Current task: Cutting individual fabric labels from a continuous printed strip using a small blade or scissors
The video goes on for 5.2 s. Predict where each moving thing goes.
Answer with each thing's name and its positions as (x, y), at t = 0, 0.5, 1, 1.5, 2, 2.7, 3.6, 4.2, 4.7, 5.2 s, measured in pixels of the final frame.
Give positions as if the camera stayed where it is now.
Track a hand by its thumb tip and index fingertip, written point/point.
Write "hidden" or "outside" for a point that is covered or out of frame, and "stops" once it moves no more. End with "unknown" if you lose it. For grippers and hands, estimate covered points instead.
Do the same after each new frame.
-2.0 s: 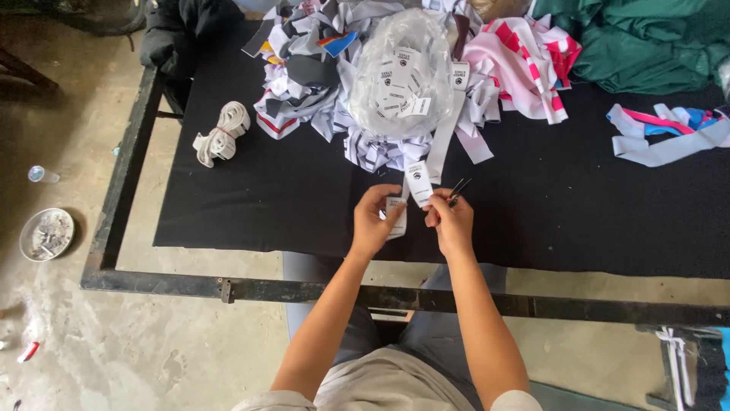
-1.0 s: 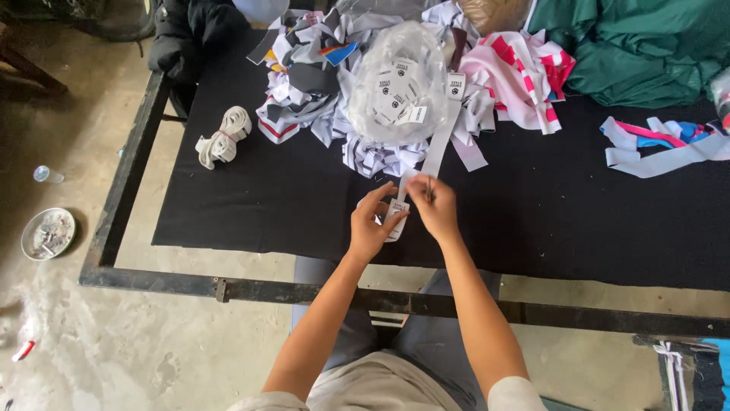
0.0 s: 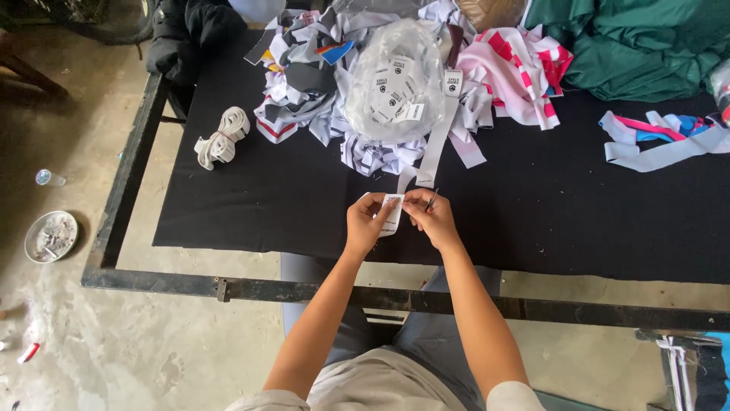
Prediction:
small thread snips: (431, 202) (428, 206) (426, 191) (423, 192) (413, 200) (416, 206) stops
right hand: (403, 206)/(404, 200) (404, 206)/(404, 203) (419, 191)/(414, 184) (432, 188)/(409, 182) (409, 200)/(402, 195) (407, 209)/(405, 200) (411, 205)/(410, 197) (408, 208)/(408, 200) stops

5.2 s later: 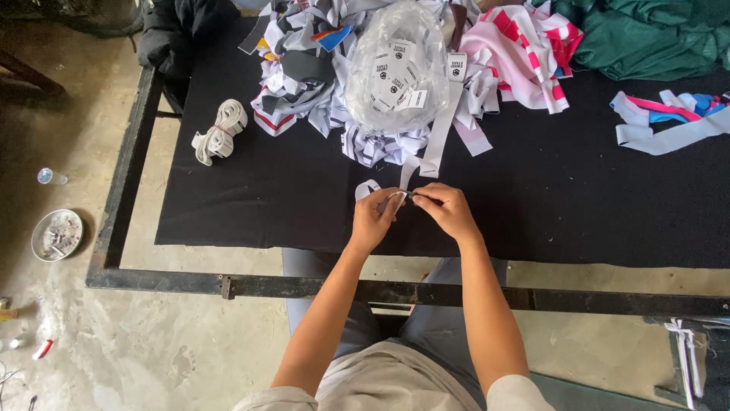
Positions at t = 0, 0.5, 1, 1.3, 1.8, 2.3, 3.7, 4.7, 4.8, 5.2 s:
small thread snips: (422, 198) (430, 191) (422, 198) (431, 193) (432, 197) (428, 196) (429, 194) (438, 185) stops
long white printed label strip: (396, 200) (394, 203) (400, 213) (397, 207) (397, 207) (402, 207) (405, 201) (406, 196) stops
left hand: (399, 196)/(403, 192) (394, 192)/(405, 196) (396, 195)/(407, 195) (395, 191)/(402, 201) (395, 190)/(400, 205) (406, 203)/(402, 206) (407, 202)/(403, 207) (411, 209)/(403, 193) (406, 205)/(398, 184) (404, 203)/(399, 185)
right hand: (412, 198)/(410, 193) (419, 193)/(414, 188) (406, 201)/(407, 198) (412, 190)/(411, 191) (408, 198)/(415, 197) (406, 195)/(409, 193) (411, 193)/(416, 191) (420, 186)/(424, 187) stops

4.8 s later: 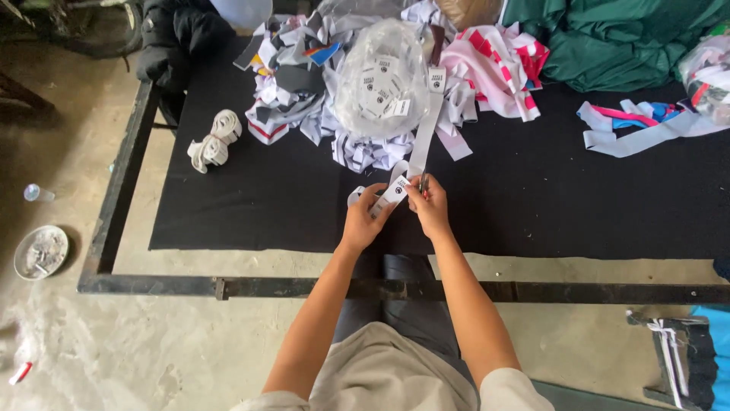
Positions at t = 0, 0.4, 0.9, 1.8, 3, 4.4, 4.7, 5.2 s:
small thread snips: (423, 185) (423, 185) (422, 183) (435, 187) (489, 172) (436, 176) (432, 179) (496, 172)
long white printed label strip: (392, 194) (394, 193) (395, 193) (404, 190) (414, 174) (400, 188) (386, 186) (400, 176)
left hand: (392, 206)/(384, 187) (391, 205)/(386, 189) (391, 206)/(389, 191) (396, 208)/(391, 195) (365, 176)/(365, 179) (402, 198)/(390, 193) (378, 182)/(372, 180) (351, 171)/(351, 182)
right hand: (405, 185)/(410, 186) (406, 187)/(410, 187) (405, 187)/(409, 186) (419, 180)/(424, 181) (468, 162)/(476, 166) (414, 182)/(418, 178) (411, 191)/(419, 185) (476, 168)/(483, 170)

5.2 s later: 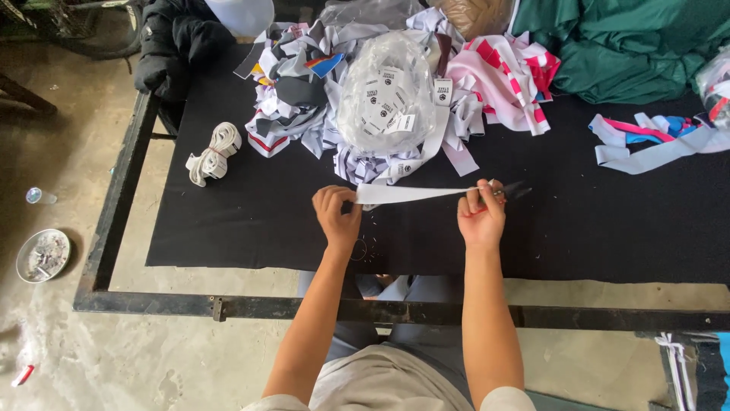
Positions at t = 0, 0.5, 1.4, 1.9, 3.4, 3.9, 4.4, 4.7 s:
small thread snips: (505, 192) (460, 193) (416, 201) (411, 208) stops
long white printed label strip: (405, 194) (410, 205) (378, 201) (390, 202) stops
left hand: (354, 188)/(354, 200) (415, 225)/(399, 181) (387, 201)/(382, 184) (399, 215)/(396, 189) stops
right hand: (485, 187)/(492, 189) (429, 194)/(438, 189) (412, 199)/(411, 193) (406, 209)/(412, 207) stops

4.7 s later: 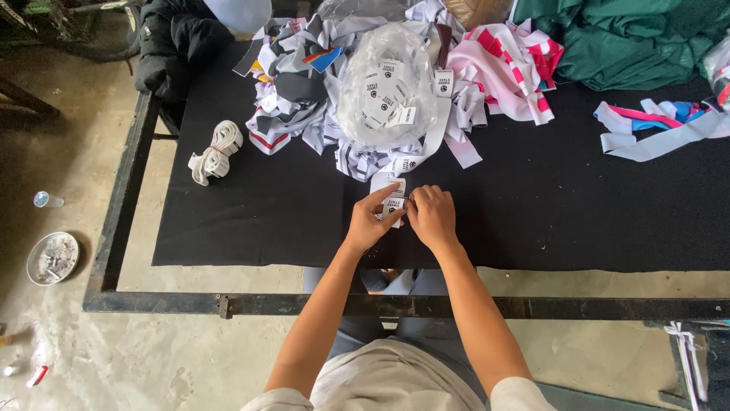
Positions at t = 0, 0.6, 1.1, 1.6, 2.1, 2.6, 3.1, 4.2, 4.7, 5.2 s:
small thread snips: (408, 200) (408, 199) (408, 199) (408, 199) (414, 198) (448, 192) (455, 193) (406, 80) (441, 187) (451, 203)
single white printed label: hidden hidden hidden (398, 188) (396, 186) (397, 187) (413, 182) (390, 76) stops
right hand: (410, 204)/(413, 202) (410, 205)/(413, 202) (410, 205)/(412, 201) (409, 207)/(413, 202) (411, 199)/(417, 200) (420, 195)/(413, 175) (425, 192)/(417, 173) (390, 90)/(395, 84) (441, 193)/(455, 173) (389, 222)/(398, 171)

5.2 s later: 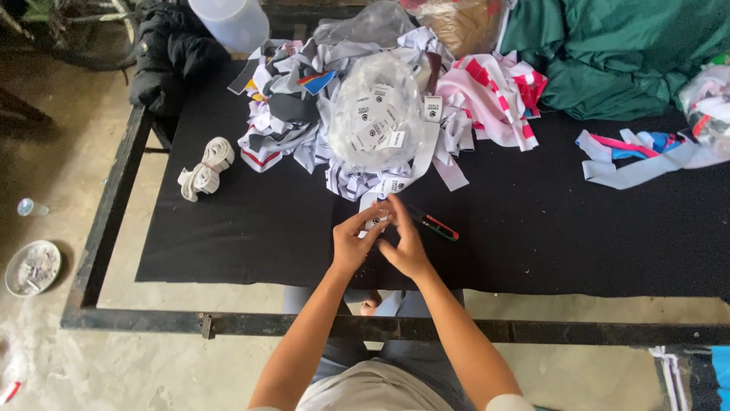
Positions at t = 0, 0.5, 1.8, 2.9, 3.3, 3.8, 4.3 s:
long white printed label strip: (376, 219) (353, 233) (362, 216) (406, 206) (384, 210) (373, 210) (383, 210)
left hand: (386, 223)/(379, 203) (328, 201)/(307, 186) (345, 206)/(347, 204) (379, 218)/(373, 205) (366, 210)/(366, 199) (368, 213)/(363, 194) (379, 219)/(371, 197)
right hand: (377, 243)/(386, 194) (390, 233)/(387, 211) (380, 232)/(380, 208) (437, 210)/(452, 190) (391, 226)/(393, 204) (374, 237)/(371, 206) (386, 230)/(392, 196)

